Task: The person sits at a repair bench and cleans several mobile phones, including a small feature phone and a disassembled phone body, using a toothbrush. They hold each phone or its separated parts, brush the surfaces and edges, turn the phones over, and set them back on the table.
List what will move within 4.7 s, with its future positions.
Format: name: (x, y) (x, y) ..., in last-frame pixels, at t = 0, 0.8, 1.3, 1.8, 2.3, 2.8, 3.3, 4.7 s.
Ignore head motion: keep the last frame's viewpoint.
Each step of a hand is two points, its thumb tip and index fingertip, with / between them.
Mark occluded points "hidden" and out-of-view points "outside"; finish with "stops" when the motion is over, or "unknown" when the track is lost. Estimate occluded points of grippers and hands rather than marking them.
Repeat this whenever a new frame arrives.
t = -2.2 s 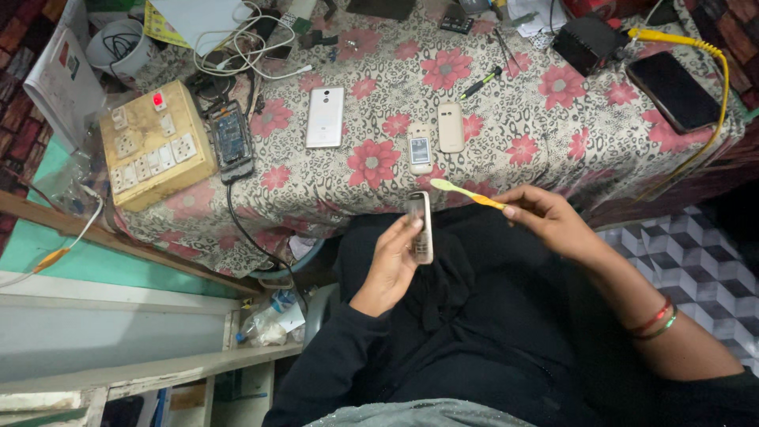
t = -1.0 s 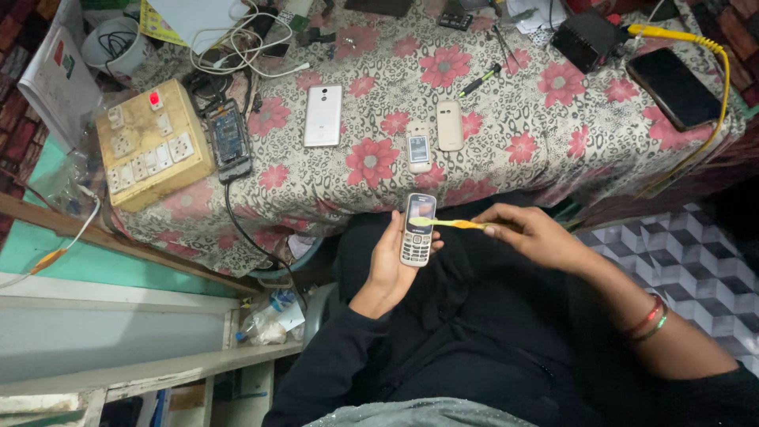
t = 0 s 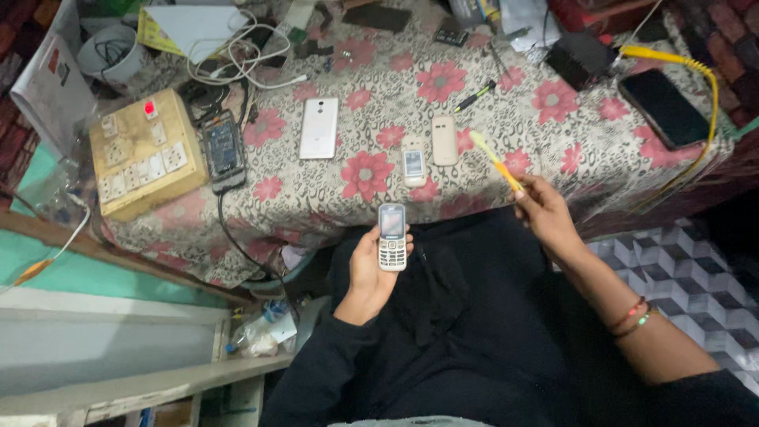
yellow-orange toothbrush: (500, 166) (524, 133) stops
feature phone front housing with keypad: (393, 237) (413, 219) (365, 164) (357, 157) stops
beige phone back cover: (445, 140) (445, 140) (445, 140) (438, 154) (418, 165) (417, 159) (412, 166) (411, 168)
left hand: (377, 227)/(396, 222) (404, 225)/(406, 215) (375, 179)/(356, 155) (408, 190)/(400, 166) (422, 200)/(429, 176) (417, 201)/(430, 172) (429, 198)/(427, 180) (395, 178)/(389, 167)
right hand: (516, 194)/(511, 179) (431, 259)/(414, 233) (453, 178)/(457, 166) (467, 168)/(464, 169) (430, 193)/(423, 199) (437, 155)/(434, 145) (417, 154)/(417, 143) (429, 174)/(429, 150)

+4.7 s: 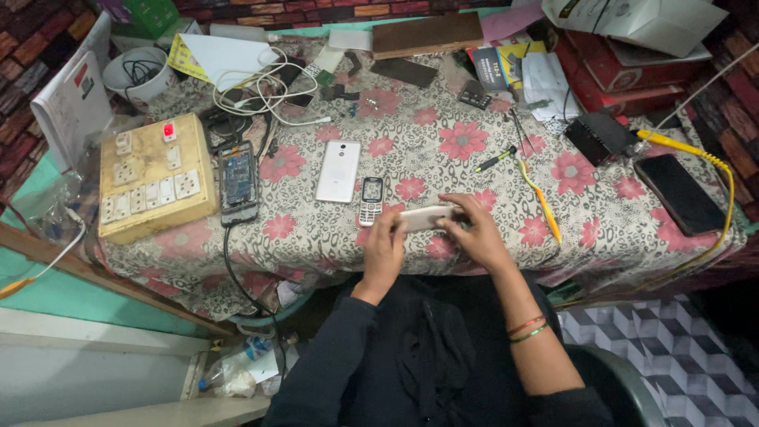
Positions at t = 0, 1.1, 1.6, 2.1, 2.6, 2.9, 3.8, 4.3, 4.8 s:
feature phone front housing with keypad: (371, 202) (371, 202) (371, 202) (371, 202) (371, 202) (371, 198) (413, 205) (395, 200) (393, 201)
phone circuit board with screen: hidden hidden hidden hidden (419, 213) (419, 213) (423, 220) (419, 213) (435, 217)
left hand: (403, 224)/(398, 213) (409, 229)/(407, 222) (405, 226)/(403, 218) (407, 228)/(403, 221) (421, 237)/(412, 223) (401, 231)/(386, 211) (414, 234)/(412, 220) (408, 236)/(406, 221) (429, 264)/(446, 240)
right hand: (437, 224)/(439, 200) (440, 225)/(442, 213) (438, 221)/(440, 208) (437, 220)/(442, 195) (427, 229)/(431, 205) (423, 239)/(424, 211) (427, 231)/(428, 207) (476, 201)/(477, 186) (535, 217)/(547, 197)

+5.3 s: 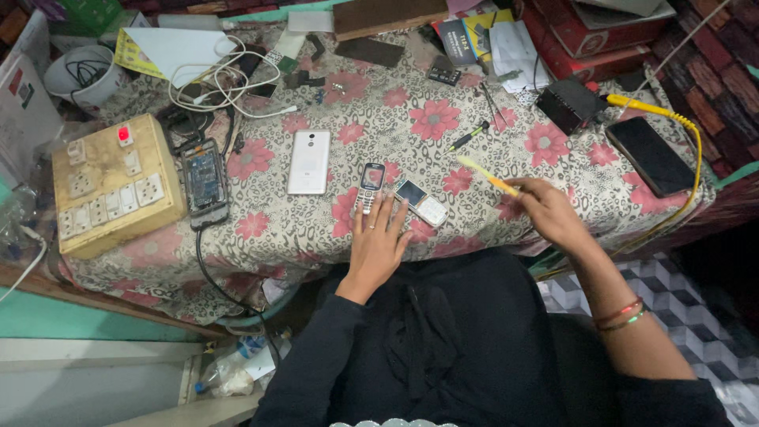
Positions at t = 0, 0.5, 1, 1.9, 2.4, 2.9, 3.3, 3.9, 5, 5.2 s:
yellow-orange toothbrush: (498, 183) (469, 208) (457, 219) (461, 212) (458, 202) (455, 197) (456, 194) (461, 188) (460, 188) (450, 186)
white feature phone body: (420, 203) (420, 203) (420, 203) (416, 204) (409, 200) (406, 192) (406, 189) (414, 188) (417, 206) (417, 206)
phone circuit board with screen: (420, 203) (420, 203) (420, 203) (416, 204) (408, 199) (405, 191) (405, 186) (412, 186) (417, 206) (417, 206)
left hand: (410, 233)/(404, 200) (412, 235)/(411, 203) (412, 236)/(411, 205) (421, 249)/(435, 221) (434, 229)/(432, 208) (403, 228)/(412, 211) (430, 211)/(414, 189) (421, 208)/(416, 182) (396, 255)/(410, 221) (397, 259)/(414, 226)
right hand: (519, 194)/(507, 182) (489, 219)/(480, 207) (480, 229)/(469, 216) (480, 224)/(471, 213) (475, 212)/(466, 203) (471, 206)/(462, 201) (469, 204)/(461, 198) (470, 196)/(463, 188) (481, 197)/(474, 189) (469, 197)/(464, 187)

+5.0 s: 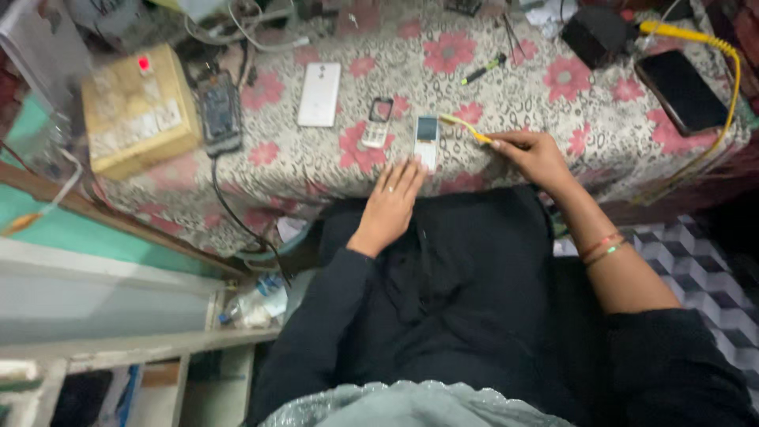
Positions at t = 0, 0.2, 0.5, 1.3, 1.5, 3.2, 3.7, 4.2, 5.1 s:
yellow-orange toothbrush: (474, 133) (464, 131) (457, 145) (454, 129) (457, 131) hidden hidden hidden (475, 171)
left hand: (406, 201)/(421, 166) (407, 205)/(425, 172) (413, 195)/(430, 162) (410, 213)/(426, 179) (412, 220)/(427, 185) unknown
right hand: (497, 145)/(491, 138) (485, 144)/(480, 135) (481, 152)/(474, 141) (474, 133)/(468, 123) (478, 140)/(470, 128) unknown

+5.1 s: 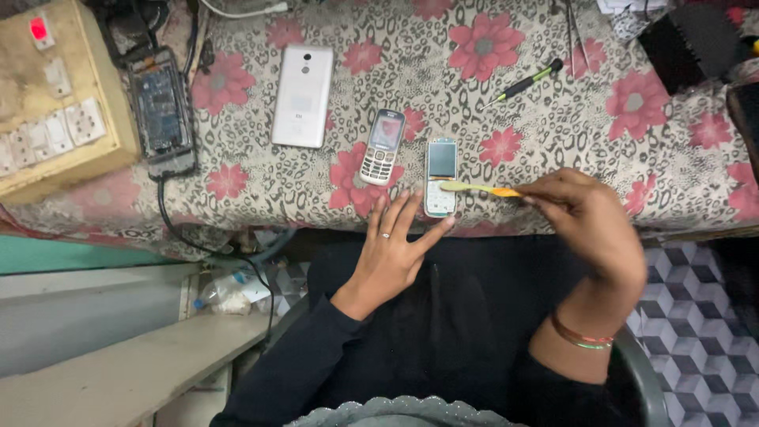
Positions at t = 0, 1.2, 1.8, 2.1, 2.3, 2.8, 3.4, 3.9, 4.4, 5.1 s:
yellow-orange toothbrush: (492, 190) (493, 203) (495, 184) (497, 156) (495, 160) (499, 185) (493, 127) (503, 131) stops
right hand: (532, 208)/(519, 190) (528, 206)/(518, 192) (526, 196)/(519, 181) (527, 177)/(521, 164) (527, 180)/(520, 165) (534, 201)/(521, 184) (510, 145)/(513, 125) (445, 180)/(444, 136) (436, 182)/(441, 134) (442, 179)/(446, 133)

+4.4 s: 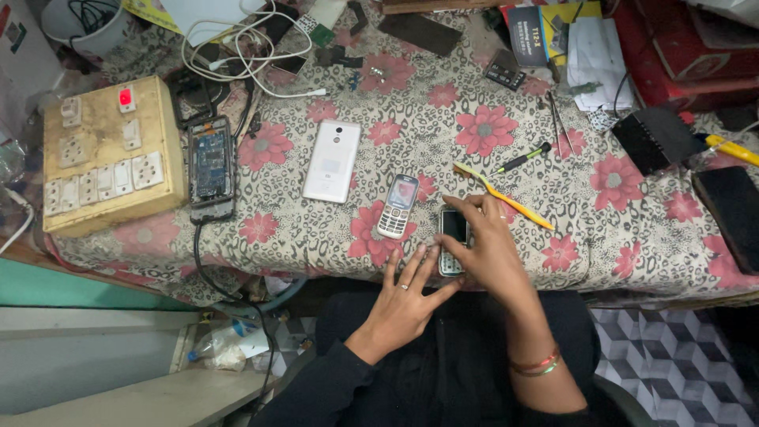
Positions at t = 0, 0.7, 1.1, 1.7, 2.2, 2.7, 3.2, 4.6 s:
yellow-orange toothbrush: (500, 197) (500, 197) (500, 197) (500, 197) (500, 197) (500, 197) (486, 193) (483, 221)
feature phone front housing with keypad: (397, 206) (397, 206) (397, 206) (397, 206) (397, 206) (384, 206) (375, 207) (375, 207)
white feature phone body: (453, 241) (455, 241) (453, 227) (446, 227) (422, 215) (402, 210) stops
phone circuit board with screen: (453, 241) (455, 241) (456, 226) (459, 228) (460, 223) (460, 220) (439, 216) (440, 216)
left hand: (431, 299)/(460, 279) (433, 295)/(451, 275) (444, 254)/(446, 224) (434, 245)/(438, 221) (423, 242)/(420, 212) (398, 238)/(393, 209) (427, 266)/(438, 234) (432, 266)/(440, 235)
right hand: (442, 241)/(447, 198) (447, 238)/(451, 198) (457, 229)/(464, 196) (464, 232)/(467, 199) (468, 214)/(468, 190) (475, 248)/(470, 210) (478, 228)/(485, 202) (508, 242)/(495, 220)

